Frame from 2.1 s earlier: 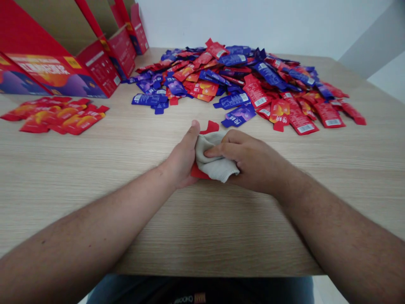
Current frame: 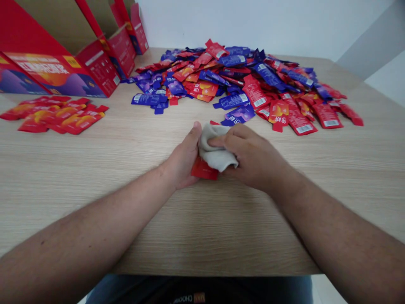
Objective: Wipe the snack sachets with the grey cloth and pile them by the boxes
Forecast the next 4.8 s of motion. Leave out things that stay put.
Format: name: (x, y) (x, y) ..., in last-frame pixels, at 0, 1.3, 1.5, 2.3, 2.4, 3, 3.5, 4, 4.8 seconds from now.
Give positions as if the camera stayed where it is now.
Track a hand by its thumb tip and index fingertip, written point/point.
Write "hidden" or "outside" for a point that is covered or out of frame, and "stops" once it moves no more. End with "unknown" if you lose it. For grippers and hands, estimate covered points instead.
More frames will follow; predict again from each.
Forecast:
grey cloth: (217, 148) (221, 160) (222, 151) (225, 138) (223, 139) (213, 161) (221, 150) (219, 160) (216, 151)
left hand: (198, 123)/(229, 132) (193, 121)/(221, 132) (198, 122)/(226, 133) (200, 124)/(229, 142) (199, 123)/(229, 141) (198, 120)/(227, 134) (191, 121)/(217, 127) (193, 122)/(218, 131) (198, 122)/(228, 132)
right hand: (219, 161)/(209, 143) (224, 177)/(210, 167) (225, 165)/(211, 150) (226, 150)/(217, 133) (224, 151)/(215, 135) (217, 173)/(203, 161) (223, 166)/(209, 152) (224, 173)/(210, 160) (218, 166)/(205, 151)

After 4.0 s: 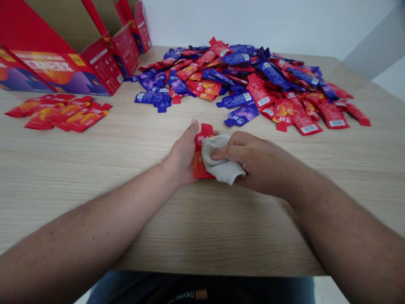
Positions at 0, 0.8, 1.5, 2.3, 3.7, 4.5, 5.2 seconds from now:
red snack sachet: (205, 154) (208, 158) (208, 159) (204, 151) (206, 163) (206, 162) (202, 157)
grey cloth: (221, 159) (219, 150) (220, 143) (215, 171) (216, 153) (215, 161) (221, 161)
left hand: (195, 120)/(221, 130) (201, 120)/(231, 131) (201, 117)/(229, 130) (194, 117)/(215, 129) (200, 119)/(228, 130) (196, 117)/(222, 131) (189, 118)/(212, 130)
right hand: (227, 172)/(212, 159) (220, 165)/(207, 149) (220, 162)/(210, 144) (223, 183)/(206, 171) (218, 165)/(206, 150) (215, 178)/(203, 164) (225, 177)/(211, 164)

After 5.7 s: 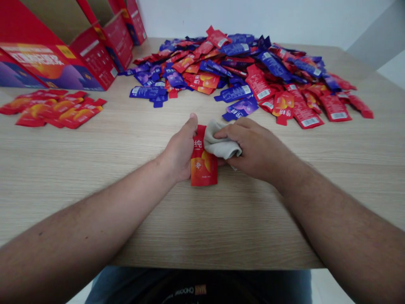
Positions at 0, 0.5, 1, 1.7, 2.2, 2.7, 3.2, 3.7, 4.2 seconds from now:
red snack sachet: (204, 158) (202, 161) (199, 154) (202, 157) (206, 154) (212, 151) (212, 151) (212, 149) (210, 149)
grey cloth: (221, 141) (236, 125) (233, 131) (228, 148) (228, 145) (227, 140) (225, 135) (220, 146) (222, 136)
left hand: (197, 113)/(220, 127) (196, 115)/(221, 131) (197, 122)/(202, 127) (210, 125)/(206, 132) (208, 130)/(214, 130) (214, 134)/(225, 136) (205, 130)/(225, 137) (203, 128)/(223, 135) (202, 127)/(226, 135)
right hand: (223, 154)/(213, 140) (231, 130)/(226, 122) (225, 133)/(222, 134) (223, 156)/(220, 142) (214, 146)/(215, 139) unknown

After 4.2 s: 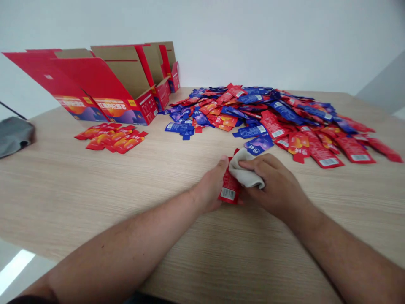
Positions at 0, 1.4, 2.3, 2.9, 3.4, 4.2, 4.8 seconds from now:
red snack sachet: (232, 179) (231, 181) (231, 181) (226, 176) (223, 173) (220, 166) (221, 165)
grey cloth: (244, 169) (240, 169) (239, 179) (236, 186) (236, 181) (240, 177) (242, 175)
left hand: (225, 159)/(248, 168) (224, 156)/(248, 167) (223, 154)/(249, 166) (223, 154)/(243, 160) (218, 151)/(239, 157) (210, 148)/(232, 154) (219, 150)/(232, 153)
right hand: (247, 180)/(236, 166) (246, 178)/(234, 160) (242, 183)/(229, 168) (239, 193)/(225, 178) (235, 196)/(223, 180) (239, 195)/(226, 181) (242, 189)/(231, 174)

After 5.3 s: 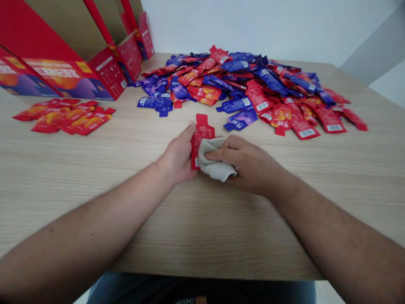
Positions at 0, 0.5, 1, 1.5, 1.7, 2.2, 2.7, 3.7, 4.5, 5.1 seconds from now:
red snack sachet: (202, 145) (209, 157) (205, 156) (206, 157) (209, 166) (206, 161) (206, 159) (205, 153) (196, 147) (210, 147)
grey cloth: (216, 160) (226, 142) (213, 163) (220, 152) (226, 142) (224, 144) (221, 156) (209, 171) (243, 133) (253, 125)
left hand: (195, 123)/(215, 129) (202, 127)/(227, 138) (199, 130)/(221, 136) (202, 130)/(223, 138) (208, 132)/(226, 145) (202, 127)/(226, 140) (209, 135)/(221, 139) (200, 132)/(219, 135) (185, 118)/(210, 130) (214, 140)/(213, 136)
right hand: (219, 168)/(207, 153) (222, 159)/(212, 142) (215, 175)/(202, 160) (222, 168)/(209, 154) (227, 155)/(215, 138) (222, 162)/(211, 146) (224, 169)/(210, 156) (214, 181)/(200, 169) (236, 134)/(234, 128) (243, 128)/(241, 119)

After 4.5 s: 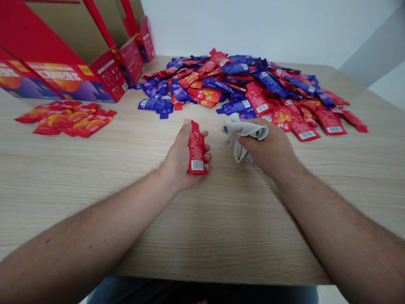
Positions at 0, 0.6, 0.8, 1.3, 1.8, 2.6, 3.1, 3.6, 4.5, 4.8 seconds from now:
red snack sachet: (196, 149) (211, 150) (214, 155) (212, 163) (209, 159) (201, 146) (205, 153) (210, 164) (207, 162) (207, 160)
grey cloth: (244, 135) (253, 128) (234, 138) (224, 146) (217, 163) (212, 169) (225, 144) (222, 150) (213, 166) (219, 167)
left hand: (186, 121)/(210, 132) (214, 143)/(213, 138) (212, 141)/(220, 139) (202, 134)/(228, 139) (200, 133)/(223, 139) (189, 128)/(211, 131) (197, 134)/(218, 135) (201, 142)/(221, 144) (199, 137)/(224, 143) (200, 135)/(228, 141)
right hand: (236, 137)/(234, 130) (244, 131)/(241, 122) (232, 146)/(227, 129) (222, 164)/(210, 147) (218, 172)/(207, 156) (217, 182)/(202, 168) (221, 161)/(211, 145) (224, 159)/(215, 140) (213, 179)/(202, 161) (222, 184)/(208, 171)

